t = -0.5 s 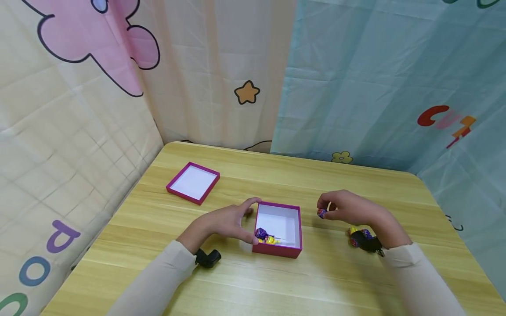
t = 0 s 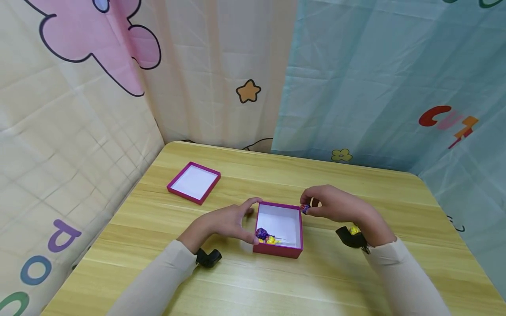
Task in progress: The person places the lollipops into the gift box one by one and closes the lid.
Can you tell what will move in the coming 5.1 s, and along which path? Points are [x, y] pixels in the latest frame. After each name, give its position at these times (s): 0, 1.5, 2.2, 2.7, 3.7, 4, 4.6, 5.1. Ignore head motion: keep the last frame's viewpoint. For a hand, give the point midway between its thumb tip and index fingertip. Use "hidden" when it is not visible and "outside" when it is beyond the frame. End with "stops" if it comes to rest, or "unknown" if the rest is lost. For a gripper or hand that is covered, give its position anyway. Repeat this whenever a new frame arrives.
purple lollipop: [305, 209] [269, 230] stops
right hand: [302, 213] [267, 232] [267, 231] [275, 215] [321, 195] [334, 197] [347, 211] [347, 211]

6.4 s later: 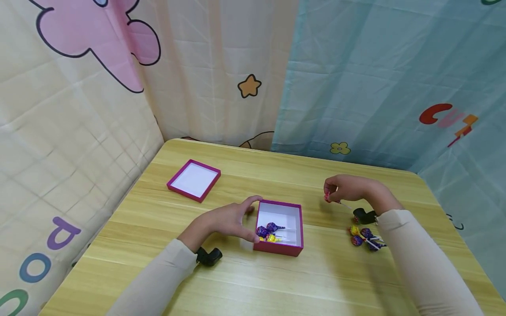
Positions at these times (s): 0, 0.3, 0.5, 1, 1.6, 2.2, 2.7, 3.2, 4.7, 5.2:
red lollipop: [328, 197] [320, 196] [314, 197] [297, 198] [278, 206] [268, 213] [266, 216] [264, 218] stops
right hand: [327, 200] [318, 199] [312, 200] [294, 203] [275, 211] [264, 218] [264, 221] [261, 222] [273, 210] [315, 195]

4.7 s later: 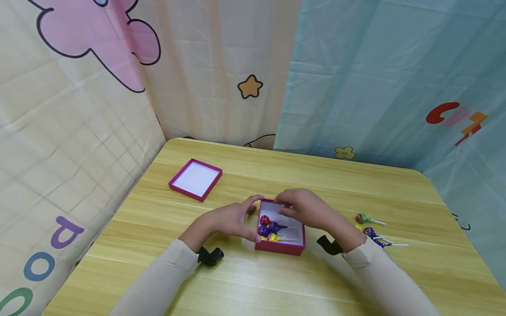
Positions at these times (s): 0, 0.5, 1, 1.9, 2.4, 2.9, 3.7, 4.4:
green and red lollipop: [361, 219] hidden hidden [361, 218] [360, 216] [352, 209] [324, 204] [294, 201]
right hand: [275, 210] [318, 196] [343, 201] [360, 219] [359, 221] [350, 214] [322, 208] [294, 206]

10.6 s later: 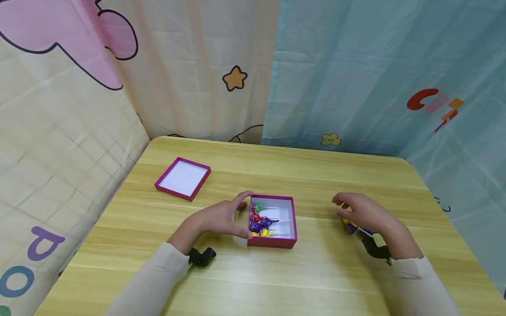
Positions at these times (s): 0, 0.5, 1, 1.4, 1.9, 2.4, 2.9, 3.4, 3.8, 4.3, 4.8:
yellow and red lollipop: [345, 221] [346, 219] [345, 218] [341, 215] [333, 211] [326, 209] [313, 205] [296, 202] [285, 201] [271, 203] [264, 209]
right hand: [332, 209] [343, 221] [343, 222] [340, 218] [332, 212] [324, 209] [311, 207] [294, 205] [282, 203] [269, 204] [261, 211]

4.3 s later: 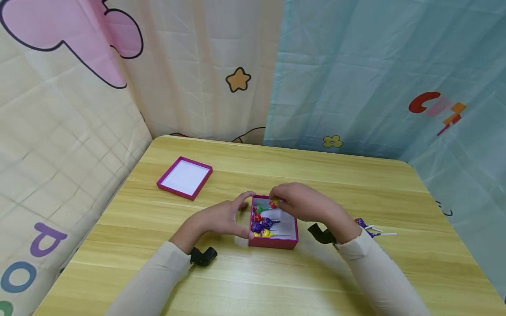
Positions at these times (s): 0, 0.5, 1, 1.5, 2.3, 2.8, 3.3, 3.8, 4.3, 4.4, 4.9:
yellow and red lollipop: [274, 204] [266, 209] [264, 214] [264, 214] [264, 214] [264, 214] [264, 214] [266, 214] [266, 214] [266, 214] hidden
right hand: [271, 205] [263, 212] [263, 217] [263, 216] [265, 217] [264, 218] [263, 216] [265, 207] [257, 200] [254, 199] [232, 196]

